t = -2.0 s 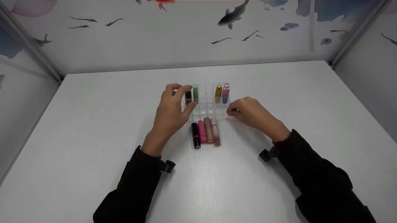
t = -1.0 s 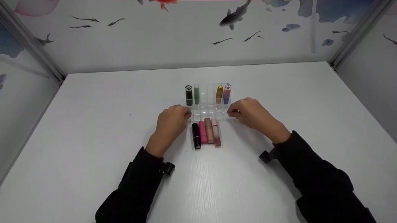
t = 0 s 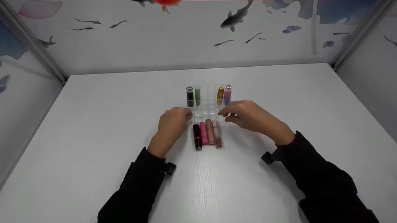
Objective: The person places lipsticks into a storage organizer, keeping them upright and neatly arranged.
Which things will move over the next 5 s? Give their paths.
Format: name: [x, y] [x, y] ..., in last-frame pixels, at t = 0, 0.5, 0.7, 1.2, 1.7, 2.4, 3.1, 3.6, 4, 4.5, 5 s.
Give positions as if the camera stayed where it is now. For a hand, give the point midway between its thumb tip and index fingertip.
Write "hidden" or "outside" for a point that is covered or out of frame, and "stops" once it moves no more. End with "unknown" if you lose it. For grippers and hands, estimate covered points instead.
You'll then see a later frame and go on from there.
pale pink gradient lip gloss tube: [217, 134] [217, 134] [217, 134] [223, 136] [229, 136] [230, 138] [222, 132] [215, 121] [214, 114] stops
left hand: [195, 118] [194, 117] [194, 117] [195, 117] [194, 118] [195, 117] [195, 117] [195, 117] [198, 112] [207, 117] [204, 116]
right hand: [226, 119] [223, 129] [224, 128] [225, 129] [227, 130] [229, 133] [227, 128] [224, 120] [225, 116] stops

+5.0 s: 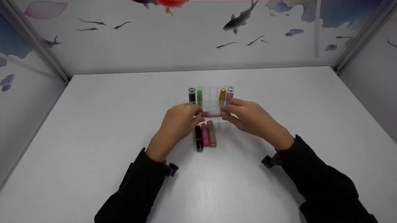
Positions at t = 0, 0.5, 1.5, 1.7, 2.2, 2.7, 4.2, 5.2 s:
pale pink gradient lip gloss tube: [215, 114] [215, 113] [214, 114] [214, 115] [214, 114] [214, 121] [216, 116] [223, 117]
left hand: [206, 117] [206, 119] [206, 122] [206, 123] [206, 123] [205, 124] [211, 132] [224, 136]
right hand: [225, 117] [225, 115] [225, 113] [226, 112] [225, 112] [226, 111] [225, 109] [224, 106]

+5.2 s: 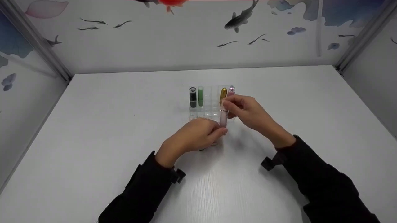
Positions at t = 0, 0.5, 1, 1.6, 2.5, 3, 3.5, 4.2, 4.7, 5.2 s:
pale pink gradient lip gloss tube: [224, 116] [224, 117] [223, 117] [224, 108] [218, 88] [217, 90] [216, 94] stops
left hand: [225, 136] [224, 138] [217, 129] [194, 116] stops
right hand: [225, 105] [223, 107] [224, 105] [229, 98] [222, 82] [221, 84] [218, 89] [218, 88] [225, 79] [232, 85]

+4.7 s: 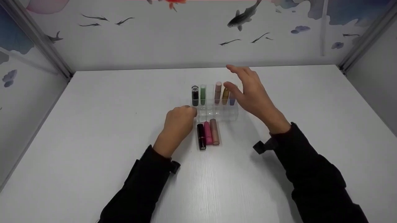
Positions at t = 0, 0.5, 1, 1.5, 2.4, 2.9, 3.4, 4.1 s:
left hand: [197, 116] [196, 116] [196, 117] [197, 116] [196, 116] [196, 117] [198, 117] [201, 124]
right hand: [228, 78] [235, 84] [235, 109] [238, 117] stops

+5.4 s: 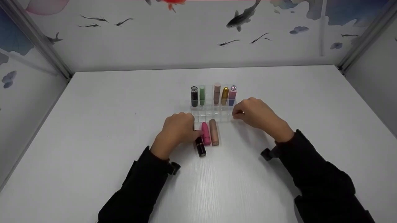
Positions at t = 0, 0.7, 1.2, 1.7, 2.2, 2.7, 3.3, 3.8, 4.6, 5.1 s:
black lipstick with gold band: [199, 144] [199, 145] [197, 144] [202, 140] [208, 131] [209, 123] [212, 108] [210, 103] stops
left hand: [200, 135] [198, 136] [196, 135] [198, 132] [201, 125] [202, 118] [208, 102] [207, 99] stops
right hand: [236, 117] [237, 118] [236, 118] [236, 118] [236, 118] [237, 118] [236, 118] [236, 117] [220, 114] [219, 115]

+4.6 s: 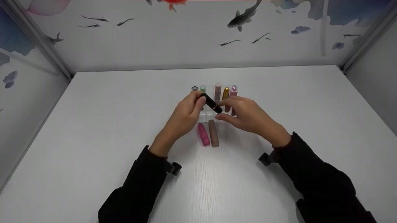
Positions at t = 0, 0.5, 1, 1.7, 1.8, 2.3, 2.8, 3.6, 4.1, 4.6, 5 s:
black lipstick with gold band: [212, 103] [212, 103] [212, 105] [210, 109] [210, 110] [210, 112] stops
right hand: [221, 114] [220, 116] [219, 119] [218, 125] [217, 126] [216, 130] [215, 130] [230, 116] [236, 117] stops

